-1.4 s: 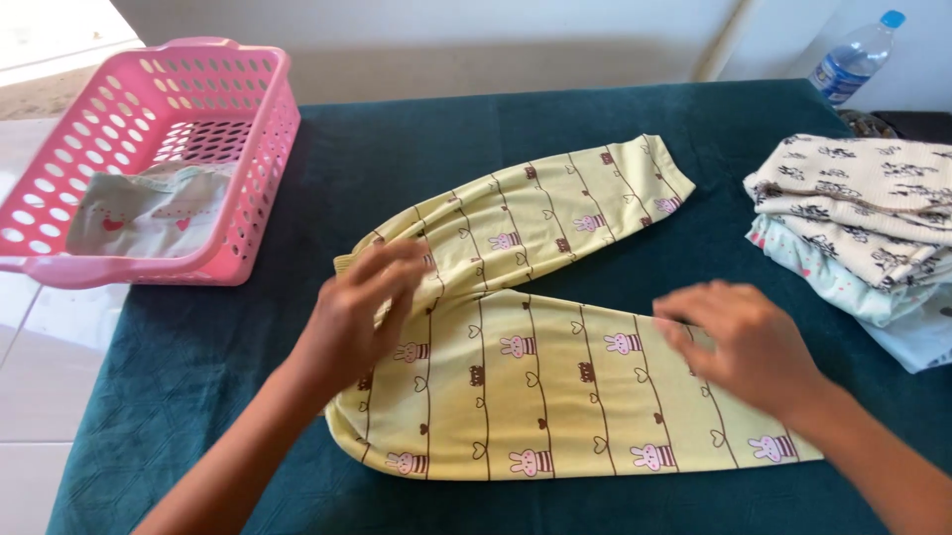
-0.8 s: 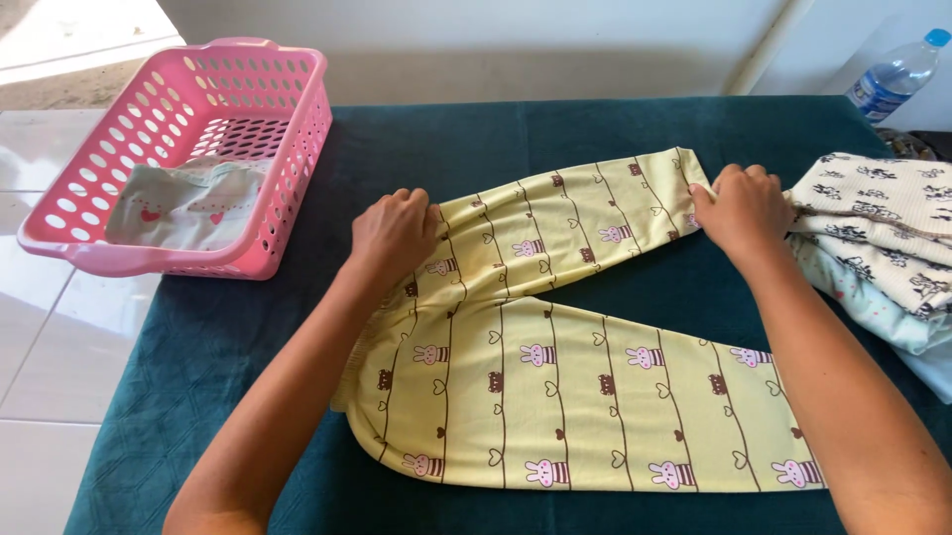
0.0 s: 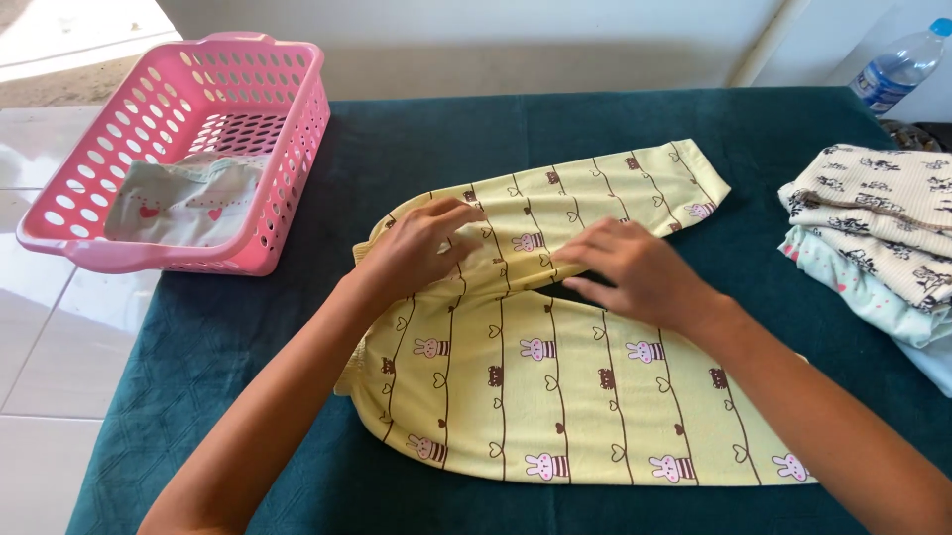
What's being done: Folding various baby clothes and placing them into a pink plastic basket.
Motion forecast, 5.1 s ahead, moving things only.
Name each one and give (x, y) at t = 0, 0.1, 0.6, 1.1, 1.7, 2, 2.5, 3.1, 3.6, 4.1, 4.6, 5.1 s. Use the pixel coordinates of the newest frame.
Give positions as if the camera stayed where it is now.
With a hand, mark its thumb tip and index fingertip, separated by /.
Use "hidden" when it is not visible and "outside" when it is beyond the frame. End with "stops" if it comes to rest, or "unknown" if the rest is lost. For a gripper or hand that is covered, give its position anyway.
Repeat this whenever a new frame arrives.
left hand: (478, 251)/(478, 218) (484, 275)/(482, 223) (480, 314)/(477, 226) (458, 271)/(432, 206) (453, 329)/(424, 210) (455, 327)/(427, 210) (446, 324)/(423, 252) (381, 437)/(395, 382) (354, 418)/(369, 400) (365, 458)/(379, 425) (407, 501)/(414, 482) (400, 517)/(409, 495)
right hand: (571, 285)/(561, 262) (564, 291)/(556, 276) (570, 302)/(569, 300) (486, 261)/(477, 209) (589, 249)/(591, 171) (675, 191)/(681, 153) (642, 297)/(636, 235) (821, 510)/(809, 458) (839, 479)/(831, 464) (827, 501)/(822, 474) (767, 522)/(766, 501) outside

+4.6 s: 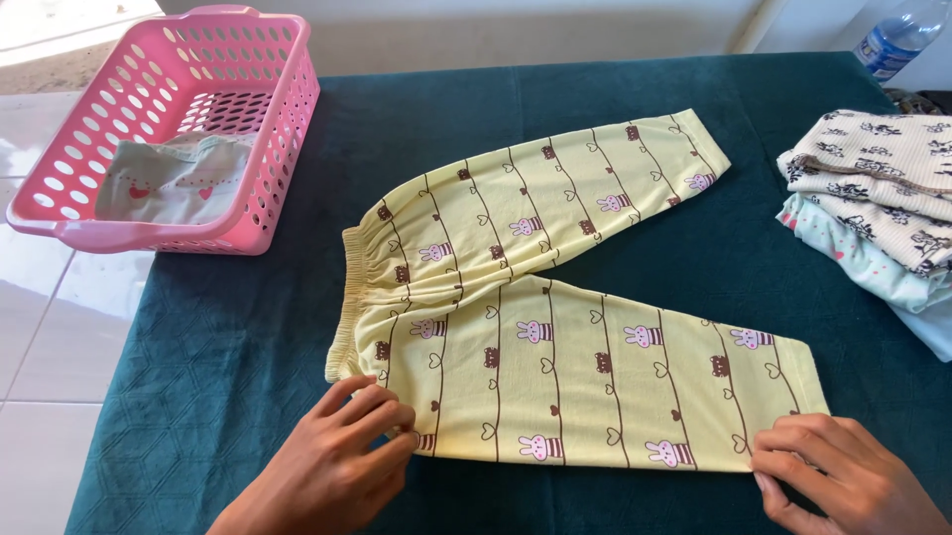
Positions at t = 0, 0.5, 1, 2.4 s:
yellow bunny-print baby pants: (525, 293) (528, 302) stops
left hand: (406, 466)/(412, 448) (399, 483)/(407, 461) (396, 485)/(408, 461) (367, 179)/(352, 196)
right hand: (762, 485)/(761, 465) (761, 521)/(762, 503) outside (541, 125)/(547, 126)

